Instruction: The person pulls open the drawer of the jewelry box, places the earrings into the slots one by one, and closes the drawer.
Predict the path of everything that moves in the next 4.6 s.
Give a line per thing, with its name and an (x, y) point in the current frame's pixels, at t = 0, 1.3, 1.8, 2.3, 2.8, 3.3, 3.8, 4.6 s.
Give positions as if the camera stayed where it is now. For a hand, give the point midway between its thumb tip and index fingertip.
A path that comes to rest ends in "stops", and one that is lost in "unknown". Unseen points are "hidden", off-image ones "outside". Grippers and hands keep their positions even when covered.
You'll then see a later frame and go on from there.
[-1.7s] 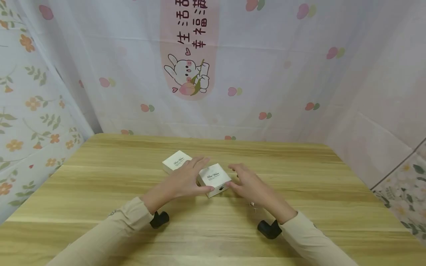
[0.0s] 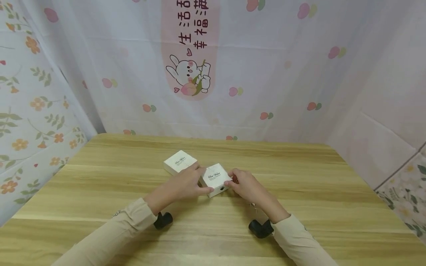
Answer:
white jewelry box sleeve: (216, 179) (213, 183) (212, 184) (211, 185) (208, 189) (206, 192) (203, 194) (201, 197)
black-lined jewelry box drawer: (220, 188) (219, 194) (218, 195) (218, 196) (215, 200) (213, 202) (212, 204) (210, 206)
left hand: (212, 180) (209, 186) (208, 188) (206, 191) (202, 195) (199, 201) (198, 197) (209, 200)
right hand: (228, 181) (227, 186) (226, 188) (225, 188) (222, 190) (219, 192) (217, 194) (214, 194)

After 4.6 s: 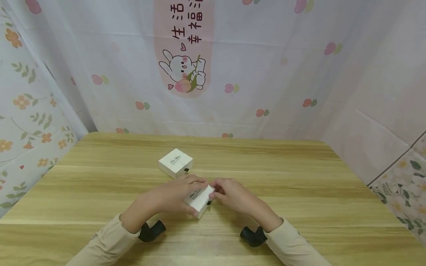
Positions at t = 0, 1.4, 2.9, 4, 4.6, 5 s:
left hand: (206, 199) (195, 206) (200, 205) (206, 205) stops
right hand: (211, 194) (202, 202) (208, 203) (208, 208) stops

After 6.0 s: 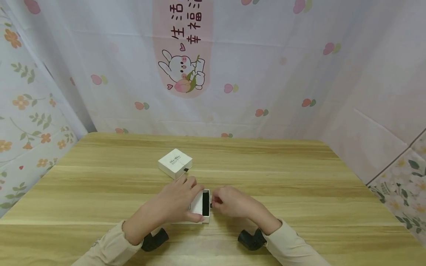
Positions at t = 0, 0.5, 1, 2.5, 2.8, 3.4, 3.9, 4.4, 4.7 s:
right hand: (216, 206) (215, 204) (207, 203) (206, 207) (206, 209) (211, 206) (213, 206) stops

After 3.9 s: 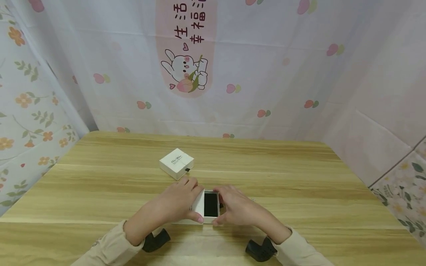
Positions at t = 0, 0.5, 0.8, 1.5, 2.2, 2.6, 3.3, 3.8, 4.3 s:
black-lined jewelry box drawer: (211, 206) (211, 206) (212, 206) (214, 206) (216, 206) (217, 206) (219, 206) stops
left hand: (204, 206) (205, 206) (205, 206) (205, 205) (205, 206) (206, 206) (205, 206) (205, 206) (213, 205)
right hand: (215, 206) (217, 207) (218, 207) (222, 207) (226, 208) (228, 208) (231, 208) stops

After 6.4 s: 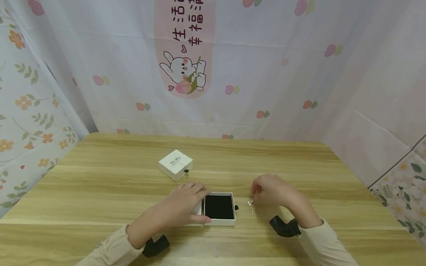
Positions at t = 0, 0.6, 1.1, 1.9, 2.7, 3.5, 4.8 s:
small silver earring: (250, 202) (249, 202) (250, 203) (250, 202) (252, 199) (246, 190) (225, 194)
right hand: (257, 197) (255, 203) (256, 203) (256, 202) (257, 198) (251, 191) (230, 196)

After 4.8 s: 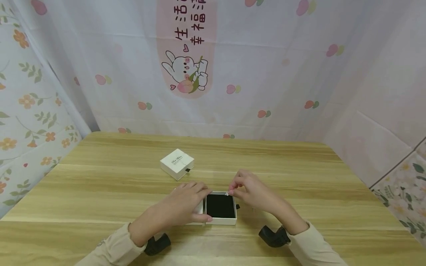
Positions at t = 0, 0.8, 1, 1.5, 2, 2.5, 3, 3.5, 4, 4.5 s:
small silver earring: (227, 194) (218, 201) stops
right hand: (232, 196) (222, 201) (221, 202) (220, 203) (219, 202) (220, 200) (220, 200) (222, 201) stops

